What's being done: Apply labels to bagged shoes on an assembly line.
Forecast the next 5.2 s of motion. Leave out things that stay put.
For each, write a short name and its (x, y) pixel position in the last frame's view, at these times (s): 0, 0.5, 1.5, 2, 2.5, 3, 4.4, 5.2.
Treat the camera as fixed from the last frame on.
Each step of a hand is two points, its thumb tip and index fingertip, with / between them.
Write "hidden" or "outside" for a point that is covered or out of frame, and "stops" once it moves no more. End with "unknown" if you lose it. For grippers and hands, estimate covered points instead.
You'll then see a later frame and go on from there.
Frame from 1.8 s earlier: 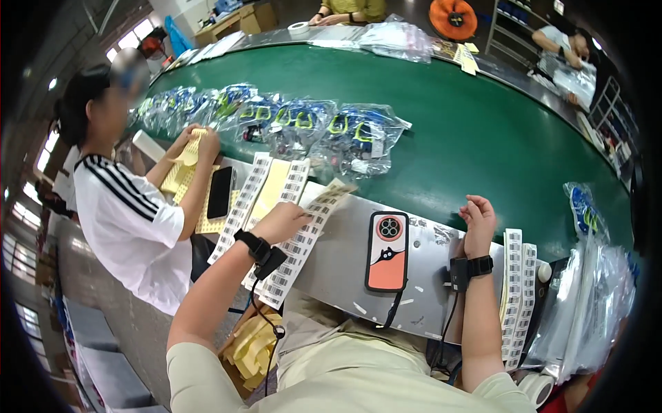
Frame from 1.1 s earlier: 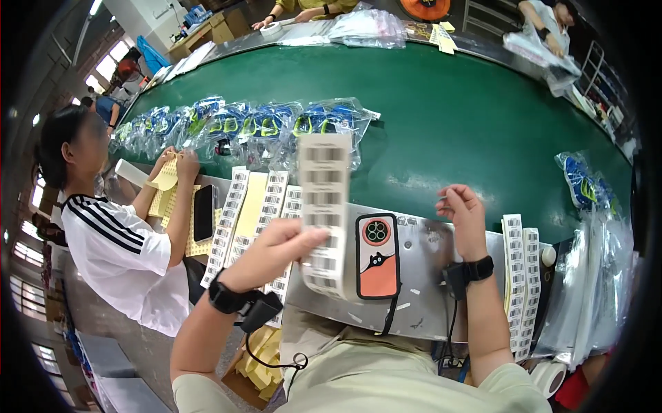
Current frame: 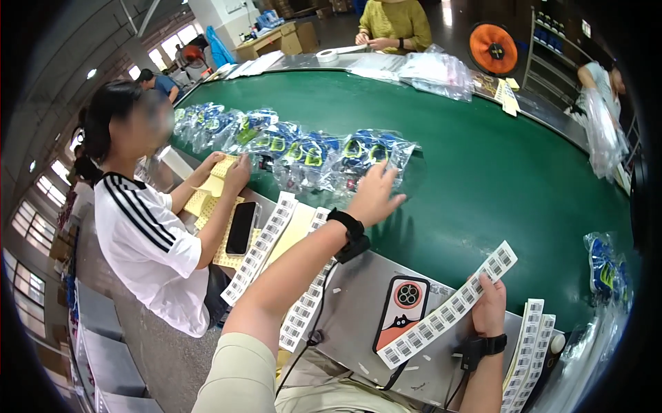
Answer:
barcode label strip: (453, 308) (476, 271) (456, 278) (443, 286) (456, 293) (432, 295) (427, 306) (425, 301)
bagged pair of blue shoes: (606, 271) (606, 271) (606, 271) (606, 271) (606, 271) (606, 271) (606, 271) (468, 213)
single barcode sticker: hidden hidden hidden hidden (471, 265) (509, 239) (544, 137) (536, 180)
left hand: (405, 197)/(399, 171) (455, 240)/(457, 227) (458, 256)/(466, 240) (457, 258)/(460, 252) (453, 267)/(456, 248) (409, 230)/(413, 227) (405, 232)/(413, 234) (408, 234)/(415, 234)
right hand: (487, 276)/(483, 276) (483, 265)/(475, 261) (476, 255)/(476, 247) (468, 261)/(467, 260) (485, 269)/(486, 266) (499, 263)/(511, 249) (536, 194)/(551, 159) (521, 204)/(538, 188)

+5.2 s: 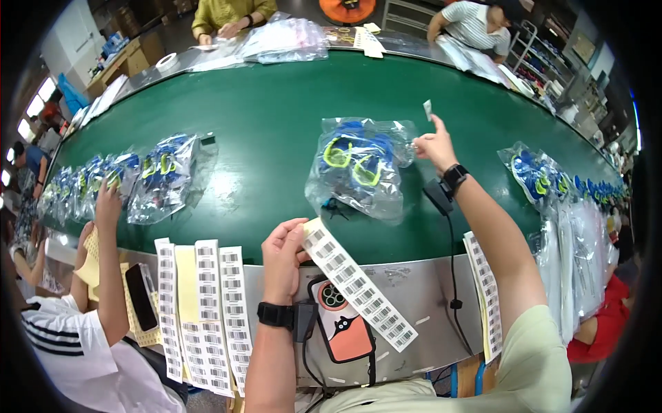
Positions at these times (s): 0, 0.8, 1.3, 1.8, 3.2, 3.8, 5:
barcode label strip: (358, 286) (359, 286) (364, 286) (377, 298) (374, 308) (386, 311) (425, 301)
bagged pair of blue shoes: (359, 165) (286, 179) stops
single barcode sticker: (428, 108) (327, 227) (301, 234) (339, 238) (328, 174) (338, 180) hidden
left hand: (302, 224)/(310, 219) (306, 234)/(319, 220) (298, 242)/(304, 222) (328, 253)/(329, 225) (340, 249)/(338, 241) (349, 257)/(347, 253) outside
right hand: (418, 137)/(432, 116) (335, 208)/(339, 210) (320, 219)/(326, 216) (364, 226)/(367, 223) (358, 243)/(351, 187) (364, 246)/(358, 193) (428, 222)/(420, 198)

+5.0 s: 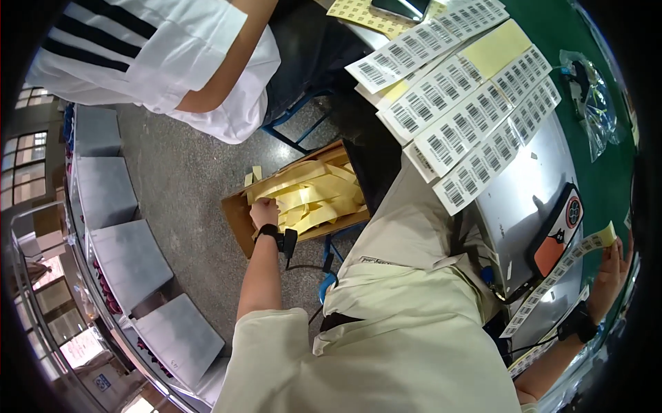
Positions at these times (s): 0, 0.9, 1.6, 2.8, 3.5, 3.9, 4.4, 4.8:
barcode label strip: (553, 279) (583, 276) (583, 272) (578, 262) (558, 253) (554, 230) (554, 194) (588, 256)
bagged pair of blue shoes: (592, 103) (592, 103) (592, 103) (592, 103) (571, 43) (581, 74) (630, 195) (630, 195)
single barcode sticker: hidden hidden (608, 244) (602, 226) hidden hidden hidden hidden
left hand: (271, 200)/(272, 202) (603, 235)/(604, 217) (594, 232)/(591, 229) (592, 225)/(590, 222) (569, 210)/(559, 215) (556, 188)/(550, 195) (570, 123)/(567, 129) (617, 191)/(611, 196)

